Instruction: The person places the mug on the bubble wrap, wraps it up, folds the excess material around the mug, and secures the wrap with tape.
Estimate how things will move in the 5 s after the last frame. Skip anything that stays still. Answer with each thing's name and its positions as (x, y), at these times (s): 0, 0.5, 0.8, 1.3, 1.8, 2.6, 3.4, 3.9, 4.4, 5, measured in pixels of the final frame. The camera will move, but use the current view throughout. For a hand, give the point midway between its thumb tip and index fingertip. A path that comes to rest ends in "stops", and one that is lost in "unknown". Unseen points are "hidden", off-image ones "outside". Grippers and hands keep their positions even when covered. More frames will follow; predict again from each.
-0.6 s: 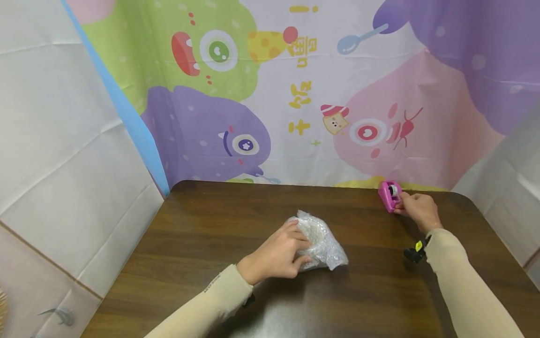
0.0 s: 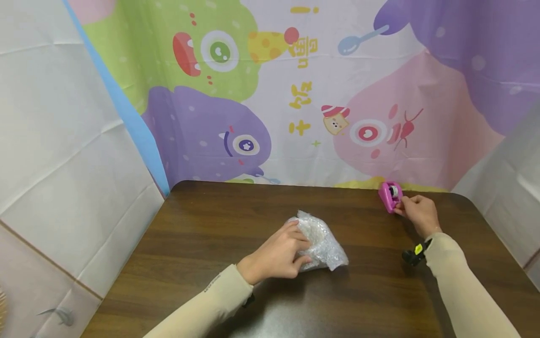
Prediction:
strip of clear tape: hidden hidden hidden hidden hidden hidden (351, 217) (327, 239) hidden hidden
right hand: (391, 199) (392, 200) (393, 203) (392, 209) (389, 213) (388, 214) (354, 221) (330, 241) (317, 258) (316, 256)

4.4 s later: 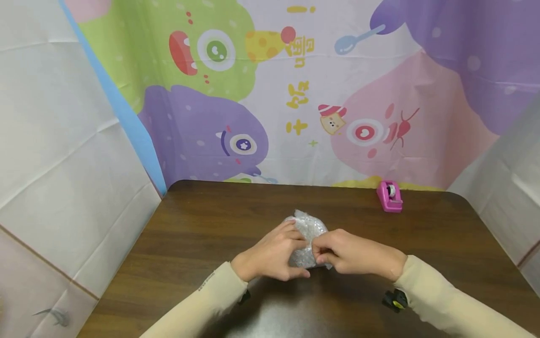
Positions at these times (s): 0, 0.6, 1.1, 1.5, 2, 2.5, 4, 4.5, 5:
left hand: (304, 256) (304, 249) (303, 250) (302, 251) (303, 247) (293, 227) (293, 223) (294, 221) (302, 255)
right hand: (314, 257) (312, 255) (311, 243) (311, 243) (312, 238) (305, 209) (321, 235) (322, 239) (316, 219)

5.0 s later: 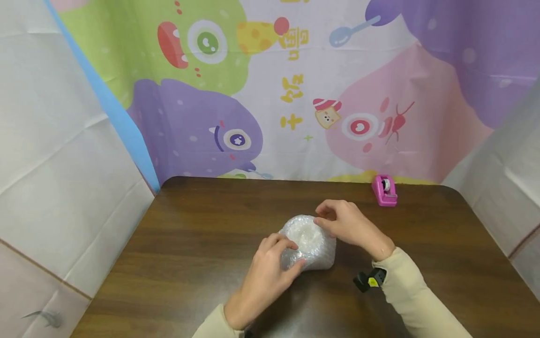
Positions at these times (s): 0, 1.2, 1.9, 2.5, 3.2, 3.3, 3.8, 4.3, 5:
bubble-wrapped white mug: (307, 243) (305, 248) (300, 249) (301, 249) (293, 245) (292, 243) (282, 237) (272, 231) (259, 221)
left hand: (297, 252) (285, 253) (280, 245) (279, 243) (271, 240) (269, 239) (259, 233) (250, 225) (237, 216)
right hand: (311, 215) (315, 232) (310, 248) (309, 251) (301, 246) (299, 245) (290, 239) (279, 232) (267, 225)

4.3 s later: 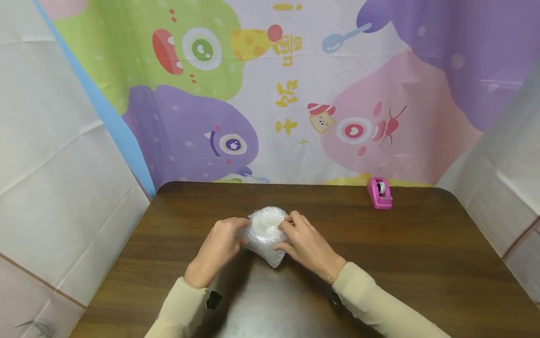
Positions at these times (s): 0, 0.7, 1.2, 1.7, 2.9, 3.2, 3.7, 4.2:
bubble-wrapped white mug: (268, 235) (255, 225) (251, 221) (250, 220) (244, 212) (243, 209) (239, 204) (238, 202)
left hand: (246, 229) (234, 220) (228, 216) (229, 213) (226, 207) (225, 204) (221, 199) (217, 196)
right hand: (275, 235) (263, 228) (258, 225) (256, 222) (253, 214) (251, 210) (247, 205) (246, 205)

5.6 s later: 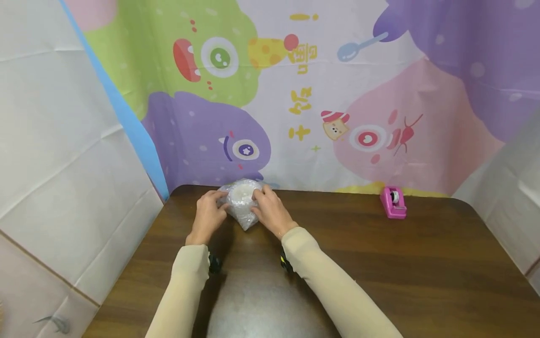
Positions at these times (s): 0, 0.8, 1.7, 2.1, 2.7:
bubble-wrapped white mug: (242, 202) (238, 197) (237, 196) (235, 195) (234, 192)
right hand: (251, 203) (247, 198) (246, 194) (244, 192) (242, 189)

